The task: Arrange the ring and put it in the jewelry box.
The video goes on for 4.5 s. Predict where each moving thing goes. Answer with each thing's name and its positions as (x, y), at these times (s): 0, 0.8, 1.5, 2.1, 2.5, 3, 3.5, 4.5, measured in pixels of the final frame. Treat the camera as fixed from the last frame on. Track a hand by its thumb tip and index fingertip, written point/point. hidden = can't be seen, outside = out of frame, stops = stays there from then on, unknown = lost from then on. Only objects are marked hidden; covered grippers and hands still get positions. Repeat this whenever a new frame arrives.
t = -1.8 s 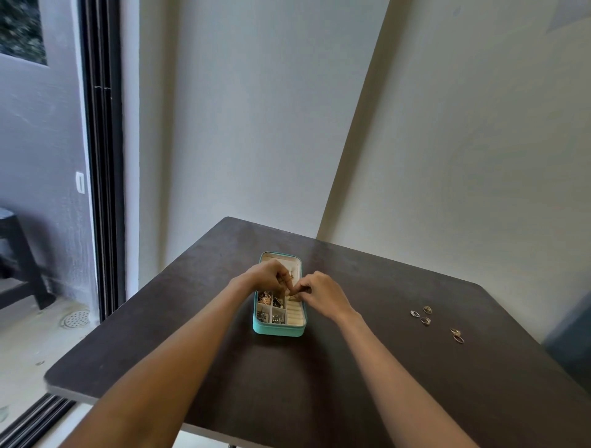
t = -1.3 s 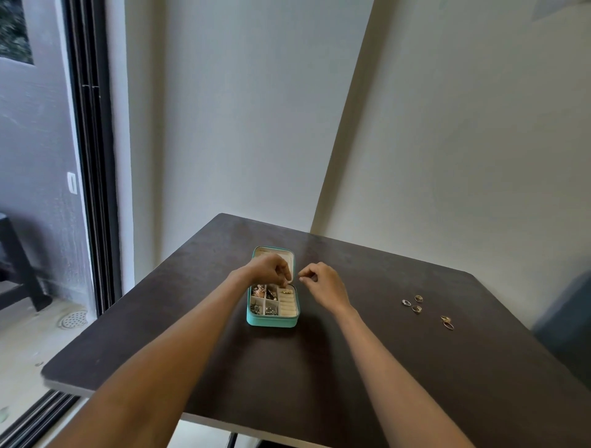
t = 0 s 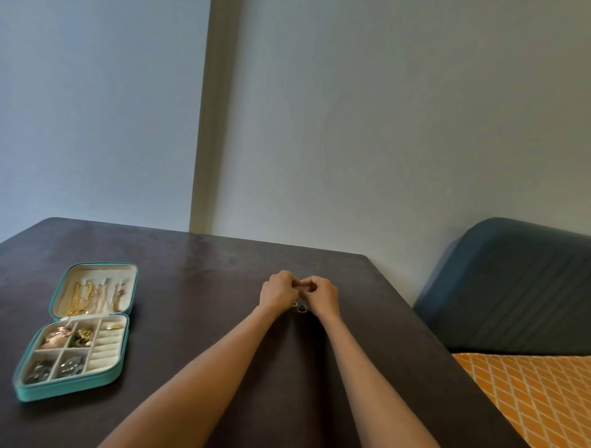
gold ring: (300, 285) (221, 288) (96, 323) (99, 332) (101, 331) (102, 334) (103, 335) (109, 334)
left hand: (294, 288)/(296, 283) (227, 287)/(226, 282) (114, 315)/(125, 295) (118, 319)/(135, 286) (114, 319)/(130, 287) (115, 316)/(126, 290) (114, 317)/(124, 292) (292, 314)/(298, 303)
right hand: (299, 291)/(299, 286) (227, 286)/(227, 275) (122, 326)/(117, 315) (117, 335)/(111, 325) (116, 333)/(116, 322) (128, 327)/(119, 326) (134, 327)/(128, 328) (310, 311)/(319, 303)

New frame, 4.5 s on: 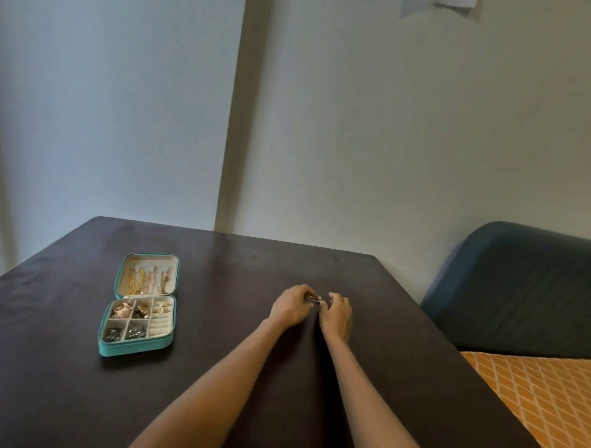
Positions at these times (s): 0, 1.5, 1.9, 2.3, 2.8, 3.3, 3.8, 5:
gold ring with stone: (319, 300) (300, 296) (254, 294) (157, 300) (159, 306) (164, 310) (163, 312) (163, 316)
left hand: (308, 303)/(312, 294) (296, 300)/(298, 297) (253, 290)/(254, 271) (153, 298)/(158, 269) (165, 309)/(168, 263) (164, 302)/(161, 268) (163, 303)/(156, 272) (320, 313)/(318, 299)
right hand: (323, 302)/(330, 295) (302, 302)/(301, 292) (255, 296)/(256, 287) (172, 304)/(167, 295) (176, 307)/(167, 301) (169, 310)/(168, 306) (172, 308)/(174, 312) (359, 320)/(355, 312)

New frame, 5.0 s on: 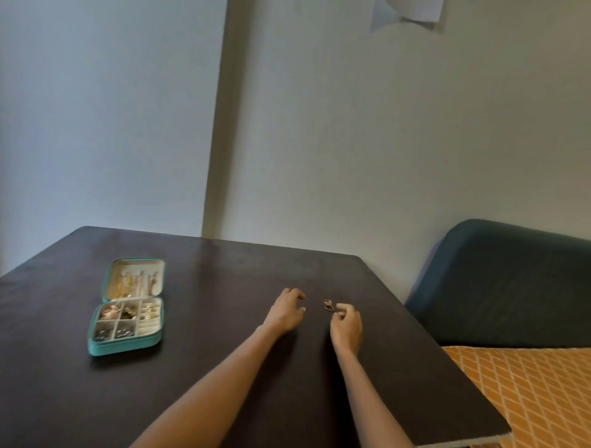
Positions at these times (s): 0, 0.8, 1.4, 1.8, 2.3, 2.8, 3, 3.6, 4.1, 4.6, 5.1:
chunky gold ring: (328, 303) (322, 302) (316, 295) (293, 288) (240, 284) (154, 301) (153, 308) (156, 310) (155, 313) stops
left hand: (303, 308)/(301, 296) (317, 300)/(319, 301) (315, 296)/(315, 298) (294, 288)/(294, 292) (235, 285)/(233, 289) (147, 308)/(152, 299) (143, 316)/(150, 305) (149, 303)/(151, 295) (146, 303)/(147, 298) stops
right hand: (340, 314)/(337, 307) (328, 300)/(326, 297) (315, 298)/(317, 287) (292, 291)/(293, 279) (238, 284)/(235, 276) (156, 309)/(154, 298) (159, 315)/(153, 305) (159, 319)/(155, 315) (158, 317)/(162, 315) stops

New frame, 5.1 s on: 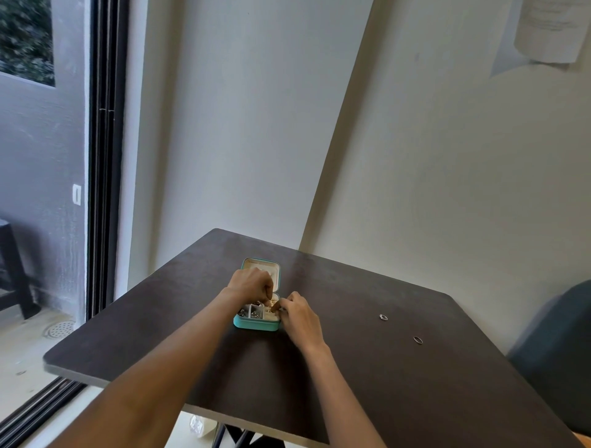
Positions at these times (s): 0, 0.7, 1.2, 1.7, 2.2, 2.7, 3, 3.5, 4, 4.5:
silver ring: (383, 318) (383, 318) (383, 318) (383, 318) (383, 318) (376, 316) (376, 309) (378, 309) (373, 313) (308, 300)
left hand: (268, 296)/(269, 293) (272, 294)/(271, 280) (268, 291)/(266, 277) (272, 288)/(267, 274) (371, 321)/(372, 315) (367, 308)/(372, 304) (374, 309)/(377, 308) (379, 309)/(380, 313) (372, 313)/(370, 313) (304, 302)/(306, 297)
right hand: (280, 306)/(280, 306) (279, 307)/(281, 302) (279, 308)/(277, 306) (285, 305)/(281, 304) (394, 329)/(391, 325) (381, 315)/(383, 317) (379, 310)/(375, 314) (382, 312)/(379, 303) (373, 316)/(374, 309) (309, 303)/(310, 298)

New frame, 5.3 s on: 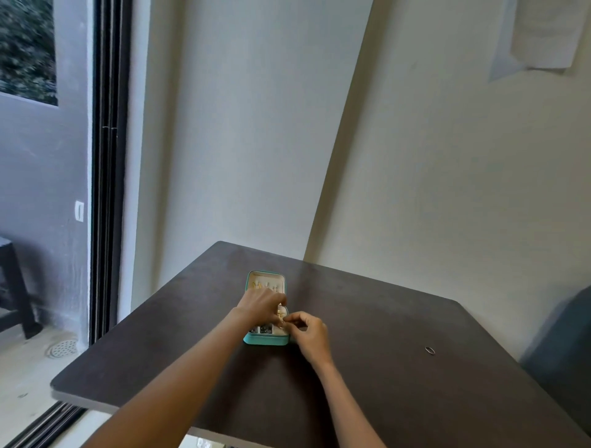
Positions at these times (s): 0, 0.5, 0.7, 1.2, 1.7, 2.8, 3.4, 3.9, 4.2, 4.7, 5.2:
thin metal ring: (430, 350) (430, 350) (430, 350) (430, 350) (430, 350) (429, 350) (423, 341) (427, 348) (421, 344) (337, 311) (287, 313)
left hand: (282, 318)/(283, 299) (278, 310)/(283, 299) (280, 311)/(284, 300) (278, 315)/(284, 302) (279, 312)/(284, 302) (415, 345)/(418, 336) (420, 337)/(423, 339) (425, 346)/(426, 345) (420, 345)/(420, 345) (320, 317)/(319, 312) (281, 325)/(283, 309)
right hand: (282, 324)/(283, 321) (280, 323)/(280, 321) (284, 323)/(282, 320) (301, 329)/(287, 326) (299, 329)/(287, 325) (437, 350)/(434, 347) (428, 344)/(425, 339) (431, 343)/(431, 337) (423, 348)/(423, 341) (335, 314)/(334, 309) (290, 319)/(287, 315)

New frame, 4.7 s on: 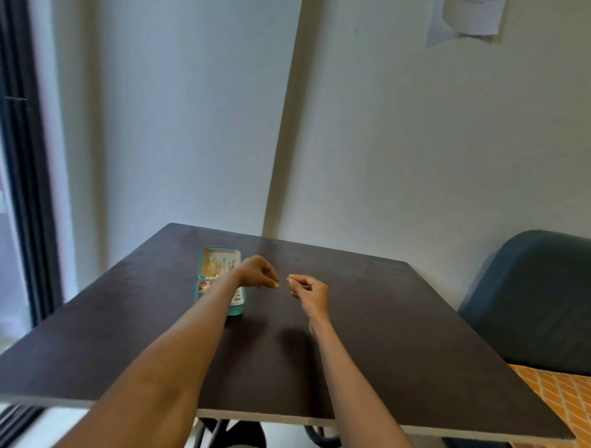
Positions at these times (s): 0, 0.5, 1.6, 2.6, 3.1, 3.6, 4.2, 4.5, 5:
thin metal ring: (288, 280) (234, 288) (232, 295) (231, 296) (231, 299) hidden hidden hidden hidden
left hand: (272, 287)/(271, 282) (234, 300)/(237, 284) (232, 286)/(232, 279) (230, 285)/(231, 279) (232, 288)/(232, 280) (225, 279)/(229, 273) (223, 277)/(228, 273) (202, 271)/(209, 260) (200, 272)/(196, 265)
right hand: (286, 283)/(285, 278) (243, 292)/(239, 289) (236, 297)/(233, 293) (235, 297)/(238, 298) (231, 297)/(244, 293) (234, 294)/(247, 292) (230, 291)/(243, 294) (231, 286)/(239, 298) (232, 279)/(243, 291)

